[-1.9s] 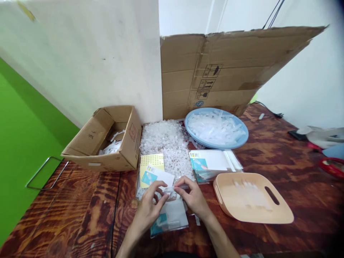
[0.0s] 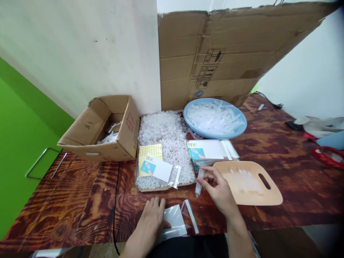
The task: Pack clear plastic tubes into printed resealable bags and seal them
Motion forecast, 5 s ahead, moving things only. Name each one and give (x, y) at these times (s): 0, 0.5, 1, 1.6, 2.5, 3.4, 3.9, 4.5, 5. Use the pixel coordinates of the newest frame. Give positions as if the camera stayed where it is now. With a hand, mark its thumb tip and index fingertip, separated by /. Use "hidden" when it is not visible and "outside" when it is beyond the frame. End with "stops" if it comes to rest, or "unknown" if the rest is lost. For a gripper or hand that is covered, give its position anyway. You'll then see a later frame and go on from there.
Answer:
printed resealable bag: (172, 222) (165, 210) (159, 192) (163, 179) (165, 199) (177, 191) (155, 181) (159, 167) (164, 185)
clear plastic tube: (199, 183) (181, 185) (174, 170) hidden hidden hidden hidden hidden hidden
left hand: (165, 221)/(164, 206) (165, 202)/(169, 194) (157, 184)/(159, 189) (170, 190)/(175, 175) (163, 168)/(166, 171) (114, 146)/(117, 138) (152, 171)/(157, 169) (149, 172)/(150, 173) (158, 203)/(158, 205)
right hand: (198, 178)/(200, 169) (182, 183)/(184, 183) (184, 178)/(170, 182) (175, 169)/(171, 166) (164, 174)/(157, 175) (184, 165)/(180, 161) (165, 168)/(166, 161) (174, 170)/(172, 173) (178, 203)/(178, 203)

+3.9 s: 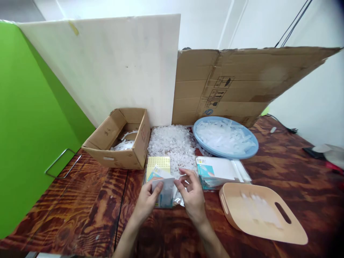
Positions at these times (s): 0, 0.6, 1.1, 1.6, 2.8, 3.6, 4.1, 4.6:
printed resealable bag: (166, 192) (170, 179) (172, 200) (172, 206) (172, 209) (167, 221) (189, 239) hidden
printed resealable bag: (159, 175) (159, 175) (159, 175) (159, 175) (159, 175) (159, 175) (159, 175) (163, 185)
left hand: (162, 181)/(166, 180) (159, 182)/(160, 183) (164, 218)/(164, 220) (163, 226)/(165, 229) (163, 223)/(164, 231) (172, 239)/(172, 228) (189, 252)/(190, 250) (180, 185)/(185, 185)
right hand: (176, 180)/(176, 173) (183, 184)/(182, 186) (185, 221)/(185, 221) (185, 225)/(187, 233) (184, 215)/(186, 233) (181, 226)/(179, 228) (198, 230)/(188, 219) unknown

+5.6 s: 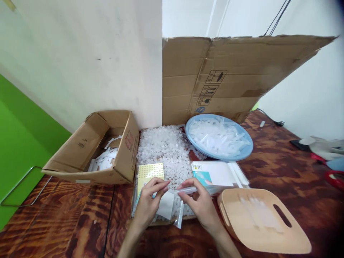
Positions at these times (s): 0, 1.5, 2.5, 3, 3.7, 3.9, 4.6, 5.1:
printed resealable bag: (162, 203) (162, 222) stops
clear plastic tube: (185, 191) (186, 190) (182, 212) (179, 210) (211, 203) (229, 195) (208, 189) (188, 187)
printed resealable bag: hidden hidden (220, 177) (220, 177) (220, 177) (220, 177) (173, 202) (166, 202)
left hand: (167, 187)/(172, 181) (159, 158)/(158, 160) (172, 215)/(173, 205) (170, 202)/(174, 218) (198, 194)/(198, 196) (198, 175)/(189, 166) (158, 197)/(153, 189) (153, 198)/(152, 187)
right hand: (179, 191)/(182, 188) (182, 191)/(180, 186) (181, 210)/(180, 209) (183, 213)/(188, 220) (206, 197)/(206, 200) (225, 196)/(223, 190) (208, 189)/(216, 186) (197, 192)/(201, 189)

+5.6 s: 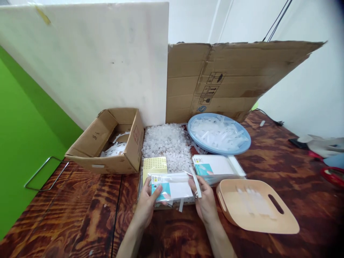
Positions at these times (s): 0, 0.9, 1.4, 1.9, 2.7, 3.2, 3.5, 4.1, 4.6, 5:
printed resealable bag: (172, 186) (176, 196) (163, 189) (167, 191) (171, 192) (170, 189) (170, 190) (177, 213) (174, 217) (170, 217)
peach plastic basket: (257, 206) (257, 206) (257, 206) (281, 199) (265, 208) stops
left hand: (162, 184)/(159, 176) (173, 197)/(168, 191) (157, 190)/(154, 186) (160, 193)/(158, 188) (163, 191)/(160, 187) (162, 188)/(161, 186) (162, 189)/(160, 186) (178, 223)/(178, 201) (169, 188)/(171, 190) (167, 187)/(169, 185)
right hand: (188, 180)/(189, 173) (185, 199)/(184, 194) (218, 193)/(213, 191) (271, 189)/(276, 196) (203, 194)/(198, 186) (191, 196)/(182, 187) (187, 196)/(180, 184) (180, 186)/(178, 182) (172, 194)/(166, 192) (168, 189)/(166, 194)

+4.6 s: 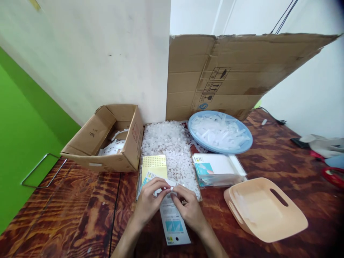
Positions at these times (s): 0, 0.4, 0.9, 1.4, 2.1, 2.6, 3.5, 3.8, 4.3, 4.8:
printed resealable bag: (173, 219) (170, 219) (169, 215) (173, 232) (170, 222) (176, 219) (173, 186) (171, 178) (172, 205) (172, 209)
left hand: (169, 188)/(171, 190) (166, 187)/(169, 184) (163, 176)/(162, 182) (167, 190)/(172, 190) (158, 177)/(156, 184) unknown
right hand: (172, 194)/(166, 192) (168, 189)/(165, 194) (169, 193)/(162, 192) (170, 197)/(165, 197) (170, 202)/(161, 196) (181, 192)/(175, 185) (185, 180)/(184, 180) (182, 189)/(181, 187) (187, 222)/(186, 223) (182, 222)/(186, 223)

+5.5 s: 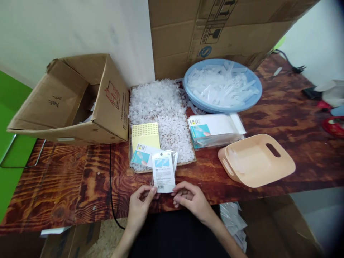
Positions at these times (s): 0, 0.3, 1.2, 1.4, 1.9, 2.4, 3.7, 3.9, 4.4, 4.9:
printed resealable bag: (163, 171) (164, 172) (163, 173) (162, 175) (164, 178) (164, 177) (165, 177) (166, 178) (170, 175) (165, 177)
left hand: (157, 188)/(157, 191) (158, 190)/(159, 193) (157, 188)/(159, 195) (157, 193)/(160, 197) (153, 193)/(157, 193) (158, 192)/(162, 194) (163, 193)/(164, 192) (164, 194)/(163, 195) (164, 190)/(164, 190) (157, 192)/(158, 195)
right hand: (176, 194)/(176, 191) (176, 185)/(177, 192) (175, 177)/(177, 189) (174, 178)/(177, 190) (177, 179)/(178, 190) (178, 179)/(179, 189) (179, 179)/(180, 189) (180, 180)/(182, 190) (176, 185)/(184, 175) (171, 189)/(172, 175)

